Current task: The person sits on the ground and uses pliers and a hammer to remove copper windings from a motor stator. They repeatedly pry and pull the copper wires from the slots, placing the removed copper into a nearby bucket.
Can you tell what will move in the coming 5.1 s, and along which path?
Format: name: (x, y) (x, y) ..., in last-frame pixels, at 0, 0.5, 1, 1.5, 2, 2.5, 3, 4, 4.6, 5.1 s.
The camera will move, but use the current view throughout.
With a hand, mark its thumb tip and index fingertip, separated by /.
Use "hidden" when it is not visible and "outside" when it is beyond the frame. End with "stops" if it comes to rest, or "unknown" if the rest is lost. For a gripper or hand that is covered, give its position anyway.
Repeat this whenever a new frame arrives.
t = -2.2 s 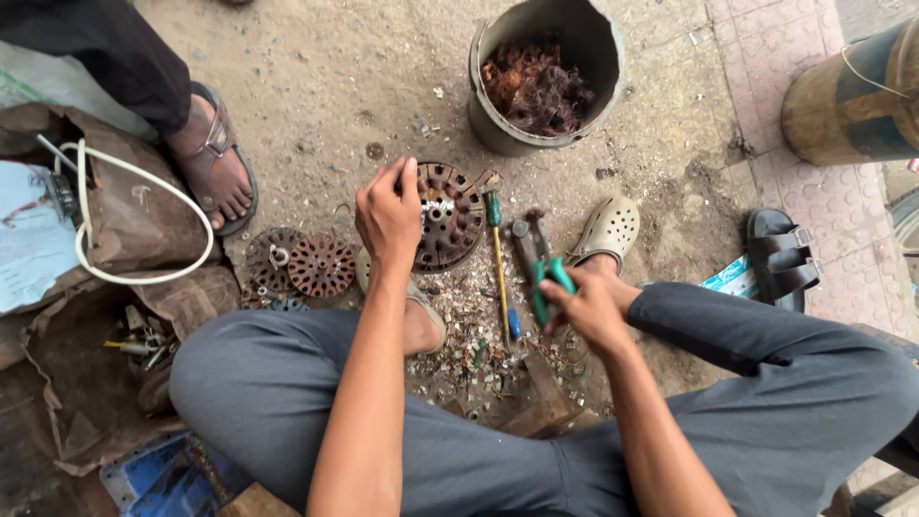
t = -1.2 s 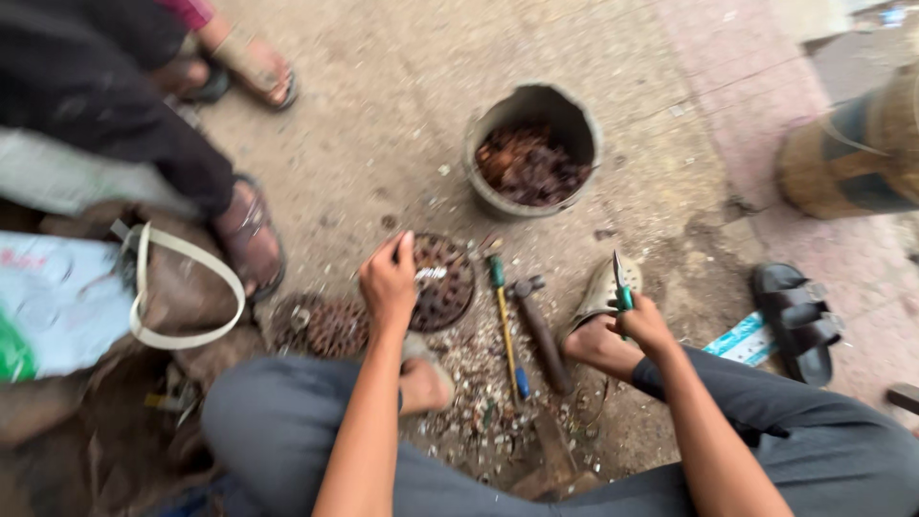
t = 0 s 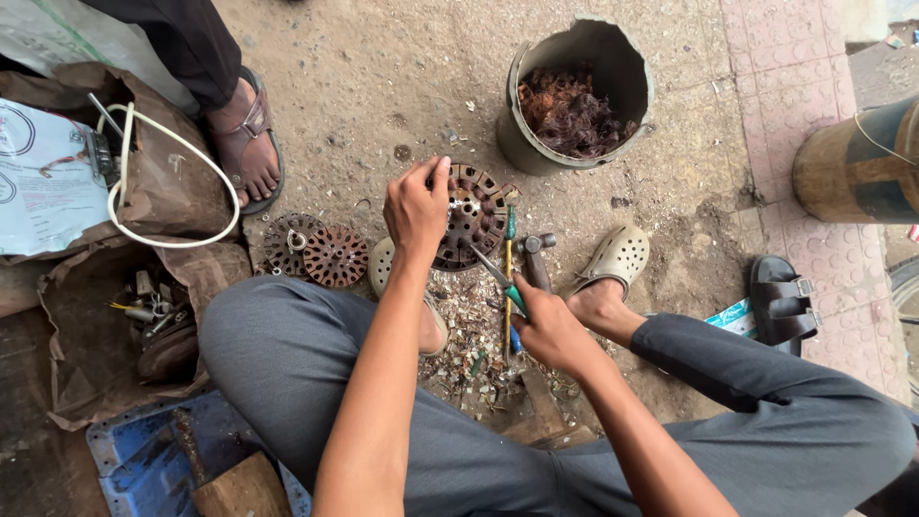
green-handled long-nose pliers: (507, 286) (508, 275) (473, 347) (667, 190) (627, 195) (661, 129) (621, 96) (584, 282) (526, 283) (611, 332)
round slotted motor stator with copper windings: (461, 215) (457, 214) (466, 208) (467, 215) (468, 215) (471, 218) (474, 218) (470, 207) (472, 207) (467, 195)
tangled bundle of dark copper wire: (580, 122) (580, 122) (580, 122) (580, 122) (580, 122) (593, 130) (573, 87) (579, 97) stops
left hand: (443, 158)/(436, 157) (440, 160)/(432, 160) (448, 157)/(444, 161) (450, 160)/(445, 162) (449, 167)/(444, 171) (454, 165)/(446, 164) (457, 165)/(446, 159) (453, 155)/(445, 157) (410, 133)/(421, 145) (474, 213)/(474, 198)
right hand: (517, 316)/(518, 269) (528, 310)/(521, 255) (471, 372)/(455, 357) (641, 206)/(634, 203) (640, 222)/(645, 194) (664, 130)/(652, 127) (633, 93)/(649, 113) (587, 306)/(564, 273) (516, 293)/(524, 286) (600, 346)/(592, 345)

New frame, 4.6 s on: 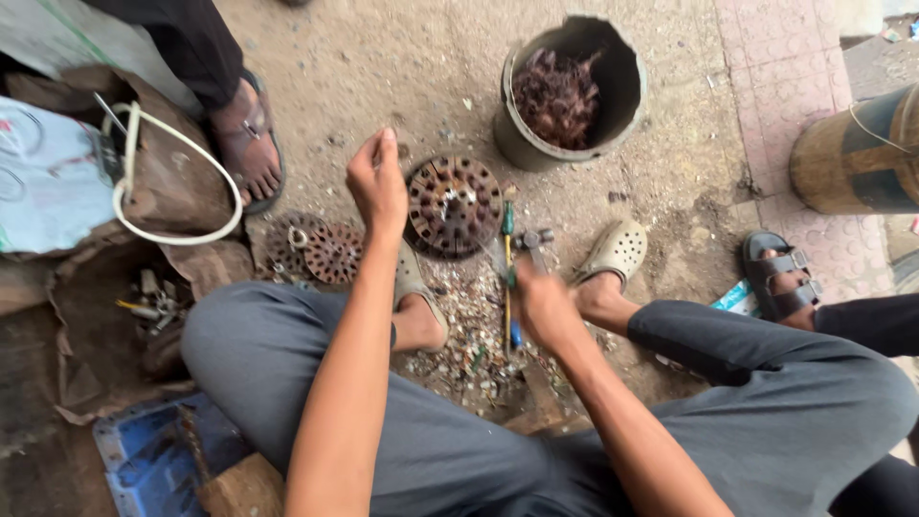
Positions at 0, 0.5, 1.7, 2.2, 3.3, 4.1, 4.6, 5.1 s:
green-handled long-nose pliers: (510, 276) (595, 322) (548, 237) (518, 232) (555, 303) (510, 271) (498, 250) (499, 250)
round slotted motor stator with copper windings: (455, 203) (450, 191) (470, 143) (480, 167) (458, 212) stops
left hand: (390, 132)/(403, 143) (456, 209)/(457, 193) (466, 171)/(452, 164) (437, 165)/(441, 161) (478, 188)/(462, 184) (435, 137)/(431, 137) (440, 151)/(441, 173) (437, 150)/(437, 161)
right hand: (500, 285)/(508, 278) (584, 336)/(577, 336) (529, 257)/(549, 240) (521, 264)/(539, 241) (547, 340)/(533, 323) (511, 293)/(511, 262) (522, 296)/(493, 239) (516, 288)/(487, 240)

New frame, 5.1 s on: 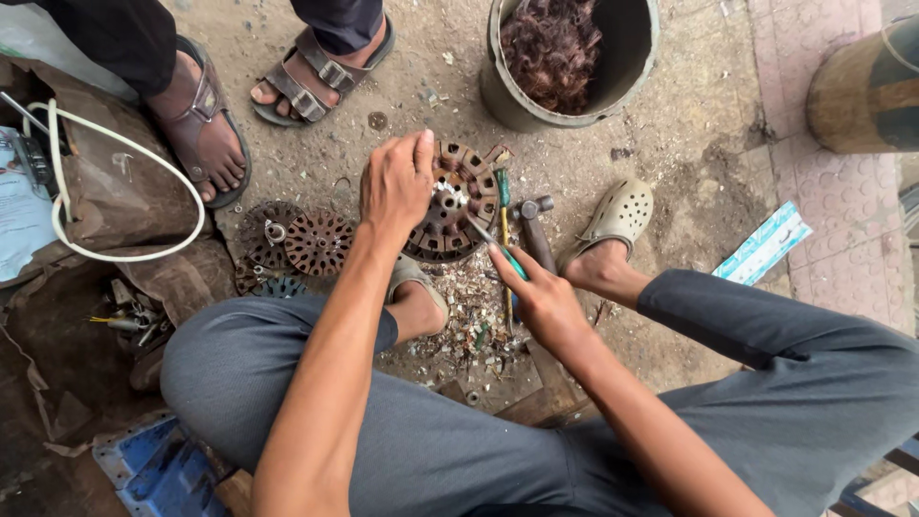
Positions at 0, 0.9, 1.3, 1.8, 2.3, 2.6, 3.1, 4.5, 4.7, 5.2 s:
green-handled long-nose pliers: (501, 251) (507, 257) (505, 254) (489, 244) (520, 199) (521, 195) (511, 195) (486, 282) (487, 278) (609, 235)
small tuft of copper winding: hidden hidden hidden hidden hidden hidden hidden (471, 217) (475, 216) (614, 177)
right hand: (521, 290)/(487, 242) (545, 302)/(505, 247) (548, 296)/(506, 246) (529, 292)/(488, 248) (560, 260)/(509, 192) (530, 272)/(501, 192) (537, 258)/(527, 181) (477, 283)/(474, 297) (504, 272)/(496, 292) (595, 267)/(586, 254)

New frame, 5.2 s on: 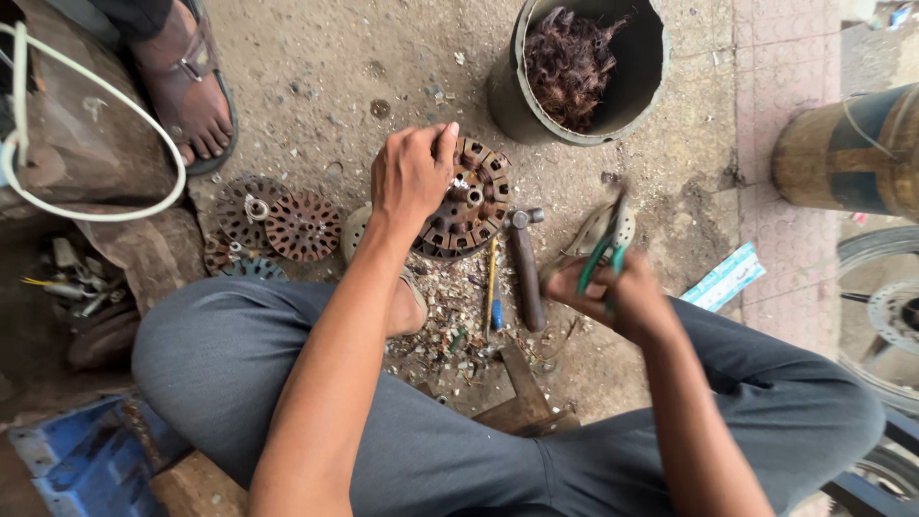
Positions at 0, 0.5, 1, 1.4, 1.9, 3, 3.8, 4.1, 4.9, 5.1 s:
green-handled long-nose pliers: (609, 244) (610, 230) (560, 265) (545, 216) (531, 196) (504, 287) (522, 260) (511, 264) (485, 275) (488, 272)
left hand: (453, 124)/(444, 135) (452, 116)/(441, 117) (464, 123)/(450, 121) (492, 147)/(472, 144) (493, 141)/(474, 143) (483, 131)/(467, 151) (484, 128)/(464, 141) (484, 128)/(462, 151) (482, 132)/(461, 141) (482, 134)/(447, 152)
right hand: (592, 274)/(583, 260) (617, 251)/(633, 213) (564, 301)/(559, 244) (561, 235)/(537, 172) (568, 202)/(517, 160) (488, 298)/(485, 294) (507, 275)/(522, 301) (500, 273)/(504, 274) (490, 274)/(472, 289) (478, 280)/(494, 264)

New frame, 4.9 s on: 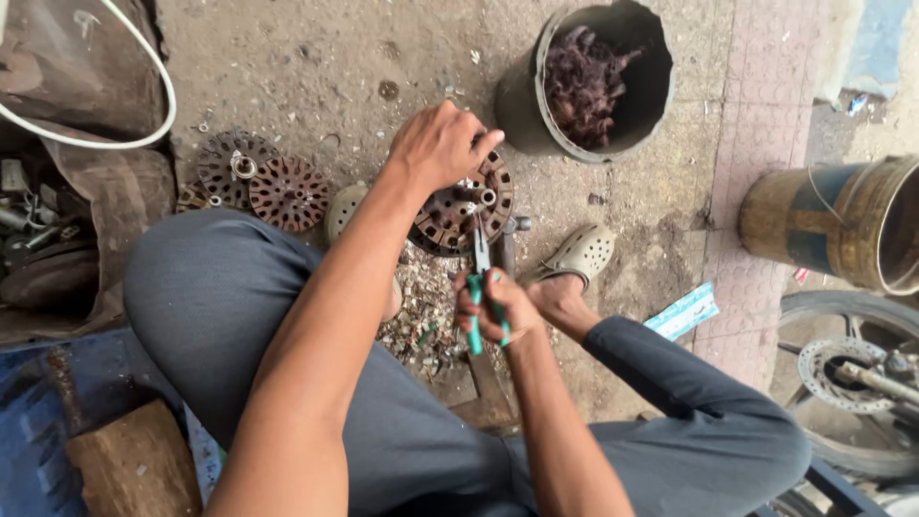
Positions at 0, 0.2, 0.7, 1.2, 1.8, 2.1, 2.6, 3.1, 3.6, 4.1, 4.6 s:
green-handled long-nose pliers: (482, 279) (481, 277) (502, 270) (488, 270) (464, 287) (464, 289) (500, 272) (516, 252) (499, 277) (475, 300) (511, 342)
round slotted motor stator with copper windings: (464, 197) (468, 197) (464, 203) (452, 195) (458, 199) (458, 198) (445, 194) (442, 205) (437, 220) (441, 195) (447, 230)
left hand: (500, 137)/(474, 143) (498, 139)/(458, 151) (496, 120)/(455, 147) (418, 125)/(417, 159) (455, 124)/(439, 133) (453, 123)/(435, 128) (420, 122)/(414, 167) (387, 154)/(401, 183) (399, 168)/(392, 203) (404, 126)/(396, 151) (458, 311)/(444, 276)
right hand: (489, 278)/(465, 291) (471, 283)/(486, 270) (508, 311)/(546, 257) (503, 315)/(511, 289) (449, 350)/(456, 312) (455, 354)/(456, 313) (491, 304)/(525, 266) (524, 266)/(548, 259) (497, 319)/(496, 310) (465, 326)/(471, 320) (496, 356)/(501, 340)

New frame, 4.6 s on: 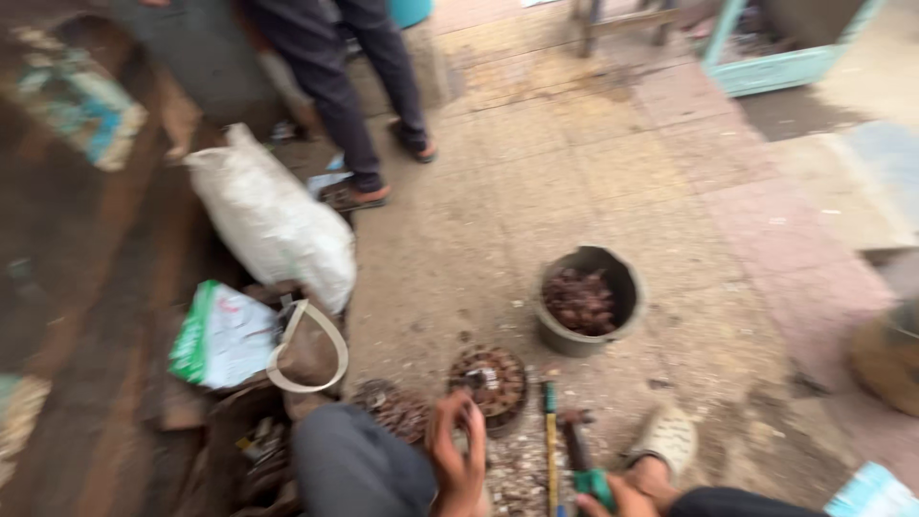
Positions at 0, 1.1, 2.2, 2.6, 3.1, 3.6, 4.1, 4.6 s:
green-handled long-nose pliers: (584, 474) (582, 442) (553, 392) (539, 382) (535, 377) (530, 375) (523, 430) (571, 368)
round slotted motor stator with copper windings: (487, 383) (487, 383) (492, 352) (485, 355) (487, 357) (491, 356) (488, 356) (490, 349)
left hand: (477, 397)/(467, 382) (564, 315)/(551, 315) (475, 379)/(460, 314) (498, 393)/(457, 316) (480, 397)/(472, 313) (481, 404)/(473, 313) (485, 401)/(471, 313) (477, 381)/(471, 313)
right hand: (572, 489)/(577, 477) (599, 485)/(592, 429) (564, 411)/(553, 397) (553, 397)/(550, 399) (558, 394)/(542, 353) (558, 377)/(536, 355) (517, 440)/(526, 449) (566, 396)/(566, 388)

